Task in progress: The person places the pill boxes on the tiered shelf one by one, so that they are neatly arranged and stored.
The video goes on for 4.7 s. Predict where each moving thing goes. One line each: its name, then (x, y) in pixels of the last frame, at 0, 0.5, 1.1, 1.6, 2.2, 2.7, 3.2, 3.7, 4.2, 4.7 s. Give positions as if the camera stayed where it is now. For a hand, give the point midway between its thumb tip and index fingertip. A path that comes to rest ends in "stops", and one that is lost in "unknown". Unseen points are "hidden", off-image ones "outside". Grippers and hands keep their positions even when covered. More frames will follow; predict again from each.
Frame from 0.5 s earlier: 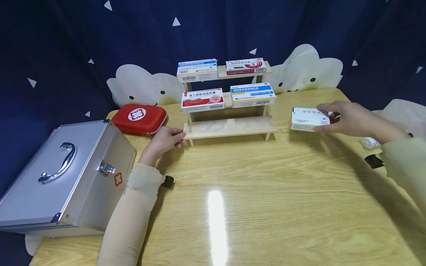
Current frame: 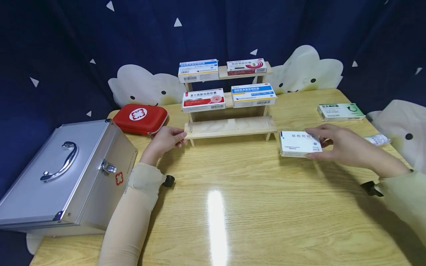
small white pill box: (300, 143) (284, 162) (257, 165) (235, 152) (217, 136) (207, 131) (204, 128) stops
right hand: (308, 144) (292, 160) (264, 163) (242, 150) (223, 134) (214, 129) (211, 126) (211, 126) (215, 126) (273, 136)

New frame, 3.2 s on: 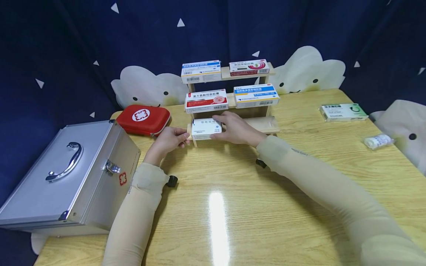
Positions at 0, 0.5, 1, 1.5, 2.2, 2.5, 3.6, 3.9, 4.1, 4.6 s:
right hand: (214, 126) (213, 126) (218, 126) (276, 136) (349, 123) (358, 115) (353, 113) unknown

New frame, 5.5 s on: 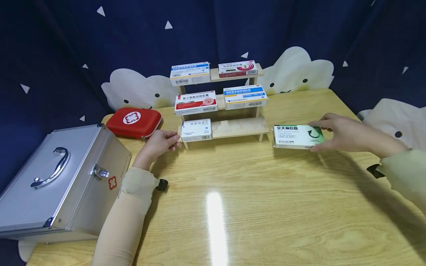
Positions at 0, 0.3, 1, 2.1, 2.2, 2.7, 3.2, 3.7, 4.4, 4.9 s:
green and white pill box: (298, 137) (293, 147) (281, 158) (259, 137) (258, 136) (253, 129) (248, 126) stops
right hand: (311, 138) (305, 148) (294, 158) (271, 138) (270, 136) (265, 129) (260, 127) (257, 126) stops

